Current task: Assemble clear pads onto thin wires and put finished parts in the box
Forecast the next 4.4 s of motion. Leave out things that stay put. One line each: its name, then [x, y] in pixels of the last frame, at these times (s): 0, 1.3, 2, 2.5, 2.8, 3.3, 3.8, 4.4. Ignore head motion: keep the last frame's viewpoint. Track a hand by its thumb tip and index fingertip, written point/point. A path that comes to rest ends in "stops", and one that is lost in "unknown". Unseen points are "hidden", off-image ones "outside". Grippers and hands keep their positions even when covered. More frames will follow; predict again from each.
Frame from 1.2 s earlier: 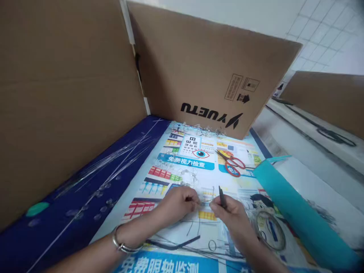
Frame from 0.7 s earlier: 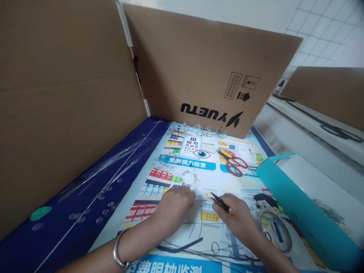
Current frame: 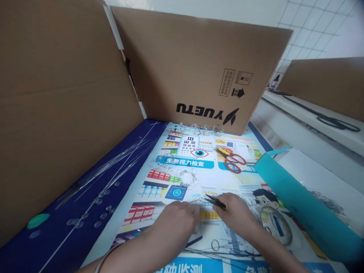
yellow-handled needle-nose pliers: [221, 205] [218, 209] [218, 200] [218, 196] [215, 192] [224, 184] [226, 183] [223, 184]
thin bent wire piece: [197, 202] [193, 201] [193, 203] [190, 204] [189, 205] [189, 204] [192, 204] [194, 205]
left hand: [192, 222]/[193, 224] [186, 203]/[185, 202] [184, 200]/[183, 204] [178, 201]/[178, 205] [173, 202]/[176, 207] [179, 201]/[177, 205] [182, 204]/[182, 207] [184, 203]/[183, 206]
right hand: [217, 206]/[220, 210] [216, 210]/[221, 215] [216, 200]/[217, 203] [218, 196]/[220, 197] [214, 192]/[217, 195] [220, 183]/[225, 184] [220, 182]/[225, 181] [209, 193]/[208, 192]

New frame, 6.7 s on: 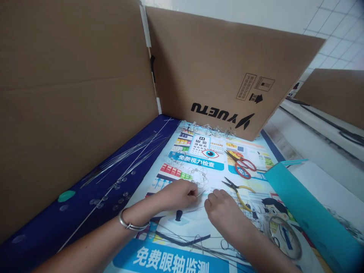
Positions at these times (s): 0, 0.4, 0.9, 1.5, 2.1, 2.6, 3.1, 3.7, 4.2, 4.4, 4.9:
thin bent wire piece: [201, 195] [200, 193] [204, 196] [208, 194] [205, 198] [208, 199] [206, 200] [204, 199] [204, 200] [205, 199] [205, 196]
small clear pad: hidden hidden hidden [210, 197] [207, 199] [211, 205] [209, 205] hidden hidden hidden hidden
left hand: [195, 198]/[195, 201] [194, 196]/[196, 199] [196, 201]/[199, 202] [210, 202]/[208, 202] [204, 203]/[207, 204] [203, 206]/[205, 204] [203, 206]/[204, 205] [205, 204]/[204, 208] [203, 205]/[206, 203] [205, 205]/[206, 203] [205, 204]/[208, 199]
right hand: [214, 208]/[211, 211] [210, 204]/[207, 208] [216, 201]/[212, 205] [211, 195]/[206, 193] [210, 200]/[205, 200] [213, 198]/[211, 201] [211, 201]/[208, 202] [209, 201]/[207, 204] [208, 202]/[206, 204] [208, 203]/[204, 201] [209, 200]/[206, 200]

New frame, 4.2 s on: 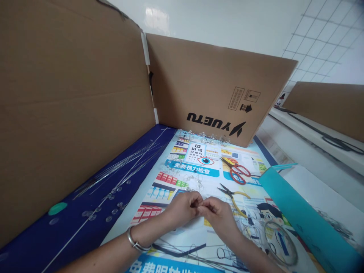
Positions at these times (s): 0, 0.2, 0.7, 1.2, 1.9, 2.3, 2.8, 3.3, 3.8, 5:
yellow-handled needle-nose pliers: [231, 193] [231, 193] [231, 193] [231, 193] [231, 193] [231, 193] [231, 193] [232, 194] [229, 191] [218, 197]
thin bent wire piece: [198, 206] [199, 205] [199, 202] [200, 206] [207, 200] [209, 201] [206, 202] [205, 196] [207, 195] [201, 185]
left hand: [198, 211]/[201, 209] [199, 211]/[200, 209] [199, 211]/[203, 205] [202, 212]/[201, 208] [207, 206]/[204, 209] [210, 205]/[206, 211] [208, 202]/[202, 209] [204, 194]/[202, 202] [204, 193]/[206, 197] [200, 188]/[204, 190]
right hand: [202, 208]/[201, 210] [202, 209]/[199, 207] [204, 205]/[200, 205] [203, 207]/[201, 209] [212, 198]/[209, 199] [214, 198]/[213, 205] [210, 202]/[207, 205] [238, 203]/[234, 197] [237, 195]/[231, 188] [216, 198]/[217, 201]

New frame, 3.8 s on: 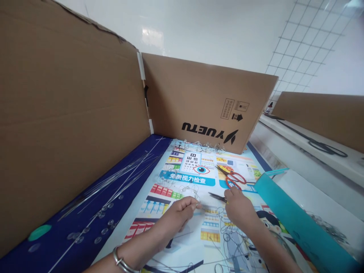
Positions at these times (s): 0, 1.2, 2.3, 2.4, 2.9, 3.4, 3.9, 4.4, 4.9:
yellow-handled needle-nose pliers: [225, 199] [212, 207] [211, 210] [211, 211] [213, 210] [216, 212] [216, 210] [215, 212] [222, 213]
thin bent wire piece: [201, 206] [195, 196] [194, 196] [195, 196] [195, 197] [197, 206] [198, 202] [197, 204] [201, 210]
left hand: [198, 204]/[200, 208] [193, 199]/[199, 200] [193, 200]/[197, 205] [193, 200]/[197, 205] [193, 201]/[195, 208] [183, 210]/[189, 214] [190, 205]/[193, 210] [191, 205]/[194, 210] [187, 213]/[191, 216]
right hand: [232, 204]/[227, 197] [211, 208]/[212, 211] [208, 209]/[210, 215] [208, 209]/[210, 215] [210, 210]/[213, 215] [218, 213]/[220, 216] [212, 210]/[218, 214] [211, 213]/[217, 216] [220, 216]/[227, 216]

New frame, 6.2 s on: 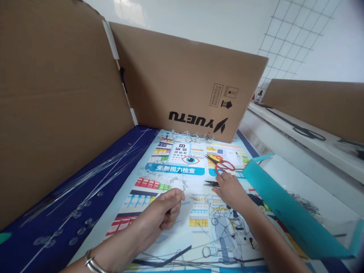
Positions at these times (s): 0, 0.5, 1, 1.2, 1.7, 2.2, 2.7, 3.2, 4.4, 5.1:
thin bent wire piece: [184, 190] [185, 192] [184, 190] [181, 189] [179, 191] [182, 189] [179, 206] [177, 212] [185, 201] [185, 198]
left hand: [182, 194]/[181, 202] [183, 196]/[182, 202] [181, 193]/[181, 201] [178, 190]/[178, 196] [175, 190]/[176, 196] [180, 191]/[181, 197] [181, 195]/[181, 205] [182, 197]/[182, 206] [185, 198]/[182, 212] [184, 197]/[184, 207]
right hand: [214, 188]/[217, 180] [213, 189]/[217, 183] [210, 192]/[212, 184] [203, 199]/[204, 203] [194, 199]/[193, 198] [206, 192]/[205, 194] [186, 203]/[188, 206] [186, 204]/[186, 206] [189, 200]/[191, 204] [225, 198]/[215, 180]

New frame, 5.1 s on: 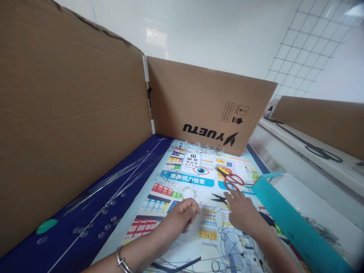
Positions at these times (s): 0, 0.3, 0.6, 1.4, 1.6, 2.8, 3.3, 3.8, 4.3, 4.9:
yellow-handled needle-nose pliers: [224, 200] [225, 199] [230, 203] [231, 190] [228, 194] [207, 217] [206, 214] [207, 213] stops
thin bent wire piece: [200, 207] [200, 207] [200, 206] [200, 205] [198, 203] [196, 198] stops
left hand: [199, 206]/[198, 216] [200, 205]/[199, 214] [199, 205]/[199, 213] [199, 206]/[199, 214] [197, 203]/[199, 209] [194, 200]/[194, 211] stops
right hand: [234, 213]/[225, 194] [234, 208]/[225, 196] [236, 207]/[229, 201] [225, 192]/[223, 191] [221, 193]/[221, 200] [204, 210]/[205, 227] [202, 214]/[207, 225] [202, 212]/[207, 218] [203, 209]/[209, 216] [203, 210]/[208, 215]

